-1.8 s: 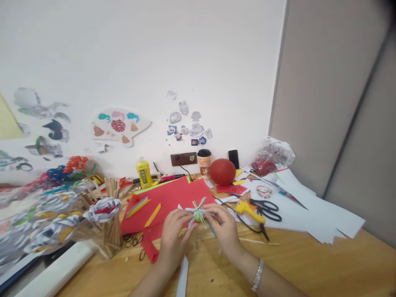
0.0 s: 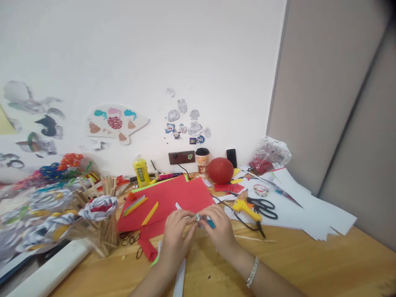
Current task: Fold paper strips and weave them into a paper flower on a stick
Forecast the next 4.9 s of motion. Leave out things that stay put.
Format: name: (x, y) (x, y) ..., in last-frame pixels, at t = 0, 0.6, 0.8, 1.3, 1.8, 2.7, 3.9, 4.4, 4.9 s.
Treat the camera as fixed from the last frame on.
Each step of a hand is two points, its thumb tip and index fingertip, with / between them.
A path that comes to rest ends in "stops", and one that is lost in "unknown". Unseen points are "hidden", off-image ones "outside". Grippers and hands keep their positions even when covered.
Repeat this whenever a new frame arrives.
white and green woven paper flower: (198, 221) (199, 242) (199, 242) (198, 242) (196, 243) (194, 247) (192, 238) (189, 224) (185, 224)
left hand: (194, 224)/(196, 221) (196, 222)/(195, 227) (199, 231)/(197, 229) (198, 230)/(194, 231) (194, 233)/(195, 228) (197, 226)/(193, 231) (189, 216)/(186, 224) (183, 210)/(183, 216) (182, 211)/(179, 216)
right hand: (201, 219)/(199, 218) (196, 226)/(200, 225) (196, 227)/(202, 226) (198, 232)/(201, 227) (197, 234)/(200, 230) (195, 235)/(192, 233) (201, 233)/(187, 231) (203, 217)/(197, 208) (193, 221)/(188, 217)

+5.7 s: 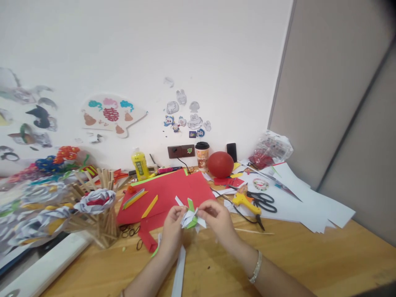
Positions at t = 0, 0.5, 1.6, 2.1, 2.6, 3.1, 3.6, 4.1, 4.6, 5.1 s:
white and green woven paper flower: (191, 218) (199, 213) (199, 213) (197, 220) (198, 216) (194, 214) (199, 217) (200, 226) (198, 225) (199, 229)
left hand: (187, 208)/(185, 212) (191, 209)/(188, 210) (188, 225)/(190, 216) (193, 218)/(196, 213) (190, 220)/(196, 215) (185, 216)/(190, 220) (190, 215)/(192, 210) (196, 214)/(199, 211) (197, 216)/(196, 215) (199, 220)/(194, 219)
right hand: (198, 212)/(200, 211) (203, 206)/(203, 204) (209, 219)/(203, 214) (200, 217)/(198, 216) (202, 218)/(197, 215) (197, 221)/(195, 212) (203, 209)/(203, 205) (199, 212)/(199, 209) (198, 213)/(200, 215) (196, 214)/(201, 217)

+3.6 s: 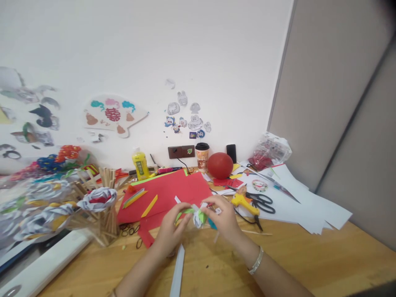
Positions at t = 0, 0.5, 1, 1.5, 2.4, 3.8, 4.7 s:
white and green woven paper flower: (198, 217) (199, 225) (197, 225) (198, 229) (195, 237) (189, 224) (193, 232)
left hand: (189, 215)/(191, 209) (195, 214)/(198, 211) (196, 216)/(195, 215) (198, 219)/(193, 218) (195, 223)/(192, 226) (190, 209)/(187, 217) (191, 214)/(190, 221)
right hand: (202, 209)/(202, 205) (198, 212)/(198, 209) (197, 213)/(199, 215) (195, 214)/(200, 217) (196, 224)/(199, 223) (196, 219)/(192, 223) (194, 224)/(190, 223)

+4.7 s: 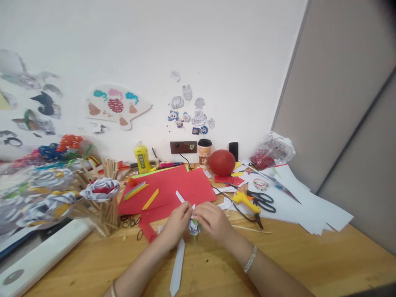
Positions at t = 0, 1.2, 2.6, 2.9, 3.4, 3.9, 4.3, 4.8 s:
white and green woven paper flower: (194, 226) (188, 219) (197, 225) (197, 232) (198, 232) (198, 231) (192, 232) (193, 229)
left hand: (193, 209)/(191, 215) (187, 203)/(183, 211) (196, 210)/(193, 214) (197, 217)/(193, 220) (197, 221)/(194, 219) (197, 218)/(194, 220) (197, 215)/(193, 219) (193, 209)/(189, 215)
right hand: (195, 218)/(191, 217) (195, 219)/(188, 210) (197, 211)/(199, 209) (195, 219)/(200, 216) (197, 220)/(201, 218) (199, 218)/(198, 219) (195, 221)/(193, 218) (195, 218)/(191, 216)

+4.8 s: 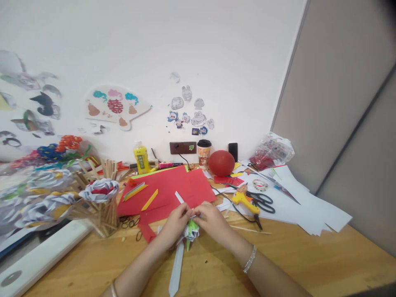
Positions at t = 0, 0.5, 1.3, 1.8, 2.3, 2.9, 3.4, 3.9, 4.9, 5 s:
white and green woven paper flower: (192, 229) (193, 223) (190, 221) (190, 223) (188, 222) (188, 218) (187, 222) (190, 216) (196, 222) (196, 222)
left hand: (193, 210)/(188, 216) (194, 207)/(191, 215) (189, 203)/(187, 212) (190, 204)/(188, 213) (188, 204)/(187, 211) (186, 202)/(185, 208) (188, 203)/(186, 210) (187, 199)/(187, 206) (197, 212)/(196, 209) (196, 212)/(195, 211)
right hand: (195, 218)/(190, 217) (196, 215)/(194, 214) (194, 215)/(186, 210) (193, 221)/(186, 220) (192, 223)/(185, 214) (194, 219)/(186, 209) (192, 227)/(184, 214) (199, 203)/(198, 201) (198, 209)/(197, 207) (197, 209)/(197, 208)

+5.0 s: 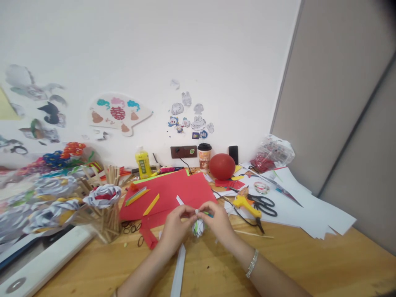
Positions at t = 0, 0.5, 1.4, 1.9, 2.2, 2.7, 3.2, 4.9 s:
white and green woven paper flower: (197, 227) (195, 227) (198, 222) (198, 215) (197, 214) (198, 217) (197, 214) (200, 237)
left hand: (197, 216)/(196, 215) (196, 216)/(193, 218) (196, 215)/(194, 213) (194, 218)/(197, 221) (190, 223)/(195, 223) (191, 229)/(198, 228) (191, 233)/(197, 234) (198, 222)/(196, 225)
right hand: (199, 214)/(199, 212) (197, 214)/(198, 214) (201, 213)/(198, 212) (204, 216)/(198, 215) (204, 218)/(199, 219) (206, 222)/(198, 224) (208, 229)/(200, 229) unknown

